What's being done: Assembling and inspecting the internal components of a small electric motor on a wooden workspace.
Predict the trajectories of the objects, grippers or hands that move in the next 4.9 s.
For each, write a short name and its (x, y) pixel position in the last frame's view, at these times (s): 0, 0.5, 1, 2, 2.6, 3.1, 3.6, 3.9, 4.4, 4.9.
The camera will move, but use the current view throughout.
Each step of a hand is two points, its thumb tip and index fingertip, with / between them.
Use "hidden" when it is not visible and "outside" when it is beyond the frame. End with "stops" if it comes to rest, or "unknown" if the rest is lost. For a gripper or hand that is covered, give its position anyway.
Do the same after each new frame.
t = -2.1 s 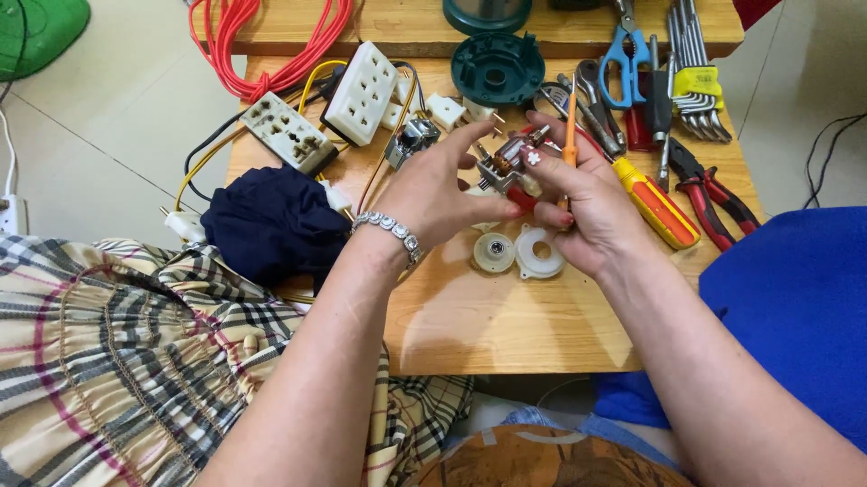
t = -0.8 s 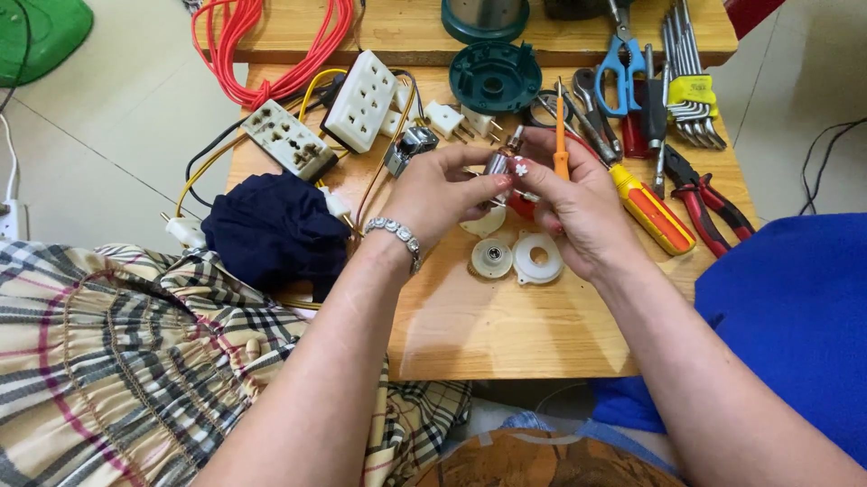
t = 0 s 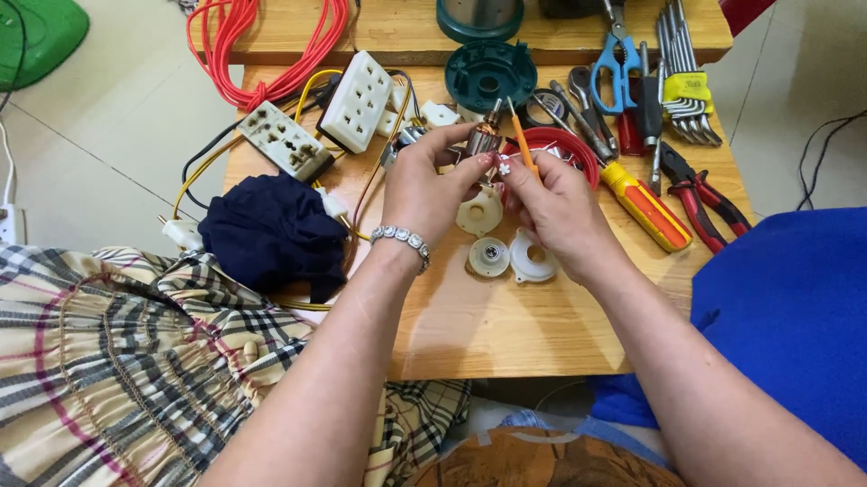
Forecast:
motor rotor with metal bracket: (482, 143) (471, 137) (467, 124) (466, 165) (477, 165) (459, 158) (460, 159) (457, 157) (462, 163) (485, 148)
thin orange tester screwdriver: (528, 158) (553, 161) (594, 147) (535, 155) (539, 155) (580, 160) (556, 157) (601, 154) (611, 234) (587, 274)
left hand: (487, 161)/(470, 126) (480, 153)/(464, 117) (469, 130)/(460, 115) (503, 183)/(478, 156) (511, 187)/(496, 160) (504, 173)/(481, 147) (485, 189)/(481, 146) (476, 187)/(460, 148) (477, 198)/(467, 160) (522, 167)/(498, 152)
right hand: (508, 158)/(504, 179) (511, 167)/(523, 167) (564, 150)/(562, 137) (523, 156)/(513, 170) (522, 156)/(515, 169) (541, 172)/(555, 158) (555, 173)/(557, 139) (595, 172)/(611, 149) (607, 239)/(618, 237) (567, 153)/(558, 159)

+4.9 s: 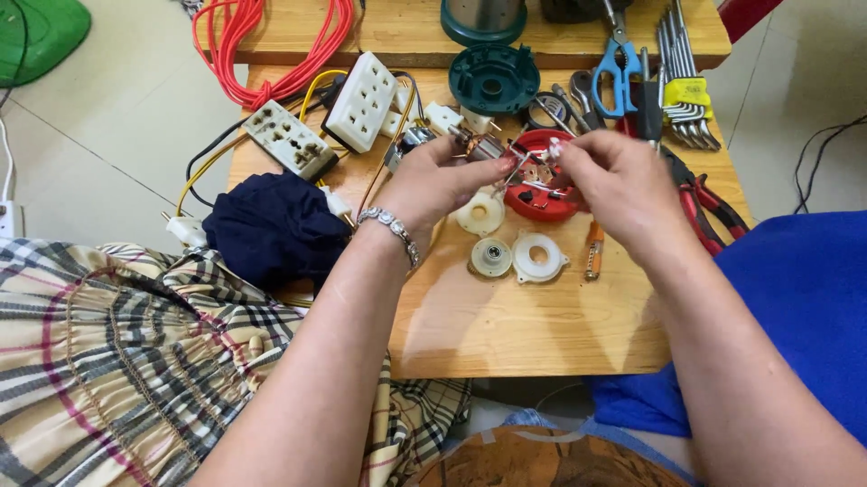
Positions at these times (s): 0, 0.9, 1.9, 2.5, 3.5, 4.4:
left hand: (522, 168)/(498, 153) (499, 137)/(485, 156) (491, 132)/(480, 157) (505, 144)/(486, 167) (501, 138)/(483, 163) (497, 129)/(481, 119)
right hand: (566, 154)/(558, 160) (506, 185)/(516, 147) (513, 182)/(521, 137) (511, 190)/(521, 153) (505, 181)/(513, 149) (511, 174)/(525, 137)

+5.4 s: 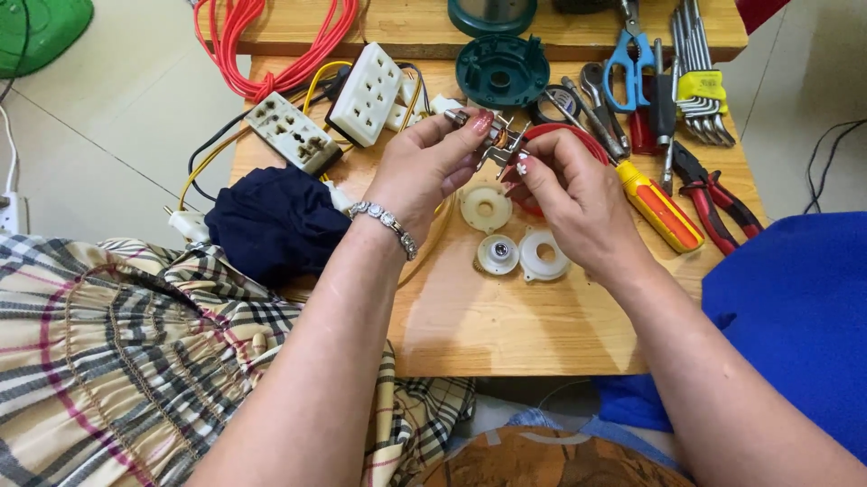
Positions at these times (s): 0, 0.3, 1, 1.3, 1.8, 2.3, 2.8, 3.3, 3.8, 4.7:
motor rotor with metal bracket: (490, 137) (490, 136) (495, 135) (494, 132) (485, 141) (484, 142) (467, 171) (472, 170) (465, 181) (458, 213)
left hand: (492, 120)/(476, 119) (493, 122)/(479, 117) (500, 132)/(485, 105) (503, 132)/(490, 98) (481, 114)/(473, 128) (483, 116)/(473, 132) (483, 186)/(480, 157) (482, 184)/(475, 154) (475, 198)/(467, 162) (459, 234)/(454, 214)
right hand: (525, 161)/(520, 159) (525, 165)/(515, 161) (530, 169)/(519, 166) (530, 164)/(518, 164) (513, 173)/(516, 162) (508, 175)/(518, 165) (524, 187)/(529, 175) (521, 203)/(509, 194) (532, 201)/(522, 192) (490, 290)/(494, 234)

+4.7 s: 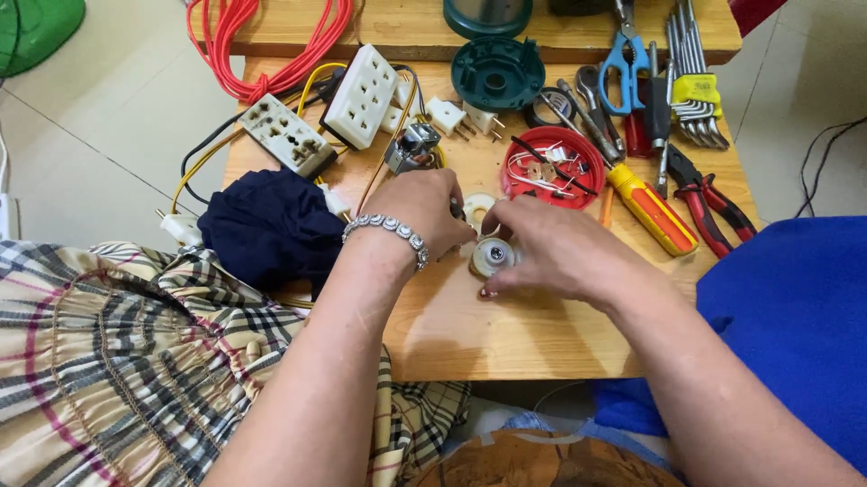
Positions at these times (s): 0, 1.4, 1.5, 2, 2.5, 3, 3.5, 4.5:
motor rotor with metal bracket: (458, 212) (471, 241) stops
white plastic gear with metal hub: (493, 257) (517, 151) (517, 153) (516, 156) (517, 157) (518, 157) (522, 202) (536, 219)
left hand: (459, 234)/(453, 213) (532, 175)/(500, 118) (528, 182)/(509, 122) (525, 188)/(507, 127) (522, 189)/(511, 128) (515, 190)/(510, 129) (465, 154)/(451, 126) (477, 175)/(464, 150)
right hand: (489, 290)/(493, 234) (555, 150)/(533, 166) (552, 151)/(531, 169) (550, 150)/(523, 172) (551, 149)/(525, 173) (551, 147)/(523, 170) (520, 225)/(520, 170) (528, 242)/(536, 205)

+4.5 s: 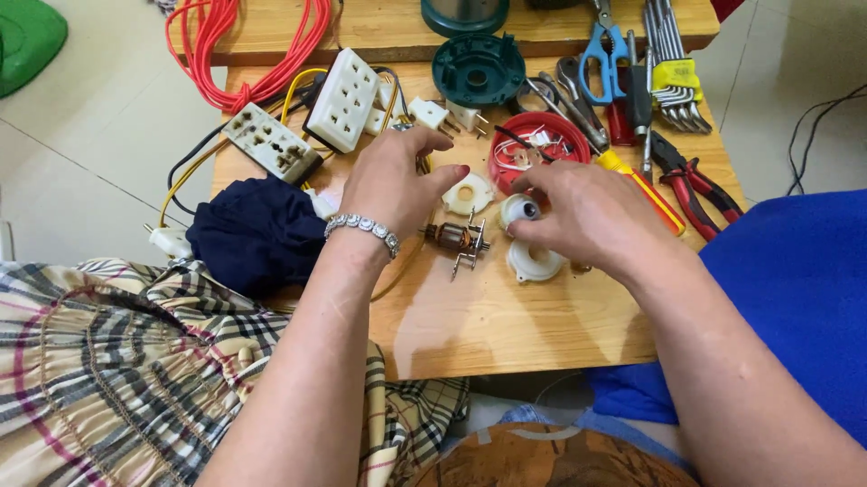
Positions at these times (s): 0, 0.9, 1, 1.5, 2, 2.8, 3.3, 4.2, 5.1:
thin orange tester screwdriver: (580, 266) (580, 266) (580, 266) (580, 266) (580, 266) hidden hidden hidden (587, 226)
white plastic gear with metal hub: (519, 214) (508, 214) (508, 214) (492, 227) (497, 247) stops
motor stator with copper coils: (390, 145) (390, 145) (390, 145) (390, 145) (393, 145) (469, 116) (460, 107) (419, 146) (397, 159)
left hand: (458, 173)/(445, 148) (443, 208)/(447, 189) (452, 210)/(457, 203) (446, 170)/(454, 166) (415, 164)/(386, 138) (458, 110)/(449, 95) (421, 106)/(443, 100) (386, 107)/(413, 137) (358, 128)/(386, 138)
right hand: (512, 237)/(519, 200) (533, 198)/(527, 182) (524, 199)/(506, 179) (505, 211)/(478, 198) (483, 200)/(483, 196) (512, 138)/(500, 120) (510, 150)/(501, 118) (499, 182)/(491, 162) (591, 229)/(605, 259)

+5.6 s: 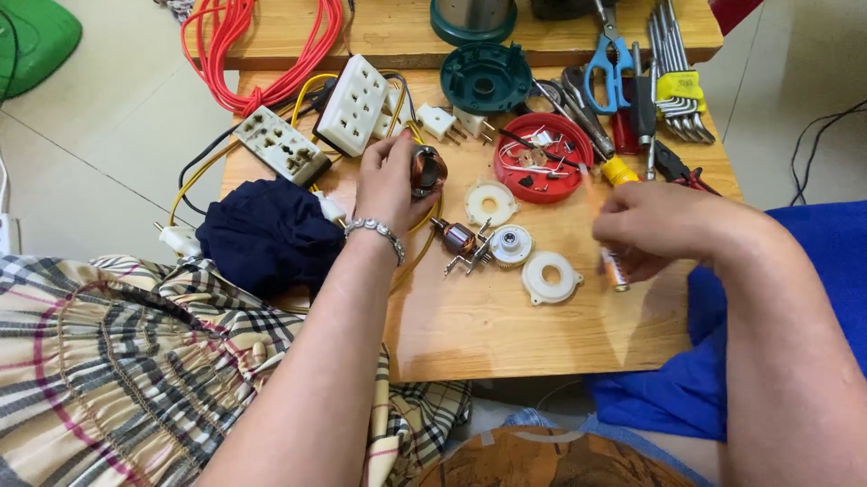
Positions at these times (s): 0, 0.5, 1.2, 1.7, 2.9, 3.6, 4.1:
thin orange tester screwdriver: (604, 237) (477, 189) (472, 195) (472, 196) (476, 189) (477, 188) (482, 194)
left hand: (405, 134)/(404, 139) (406, 134)/(403, 137) (406, 140)/(406, 137) (407, 141)/(407, 137) (425, 135)/(423, 130) stops
right hand: (602, 234)/(604, 242) (490, 200)/(478, 197) (487, 206)/(476, 203) (487, 206)/(474, 202) (476, 206)/(474, 193) (484, 204)/(471, 185) (481, 212)/(471, 183)

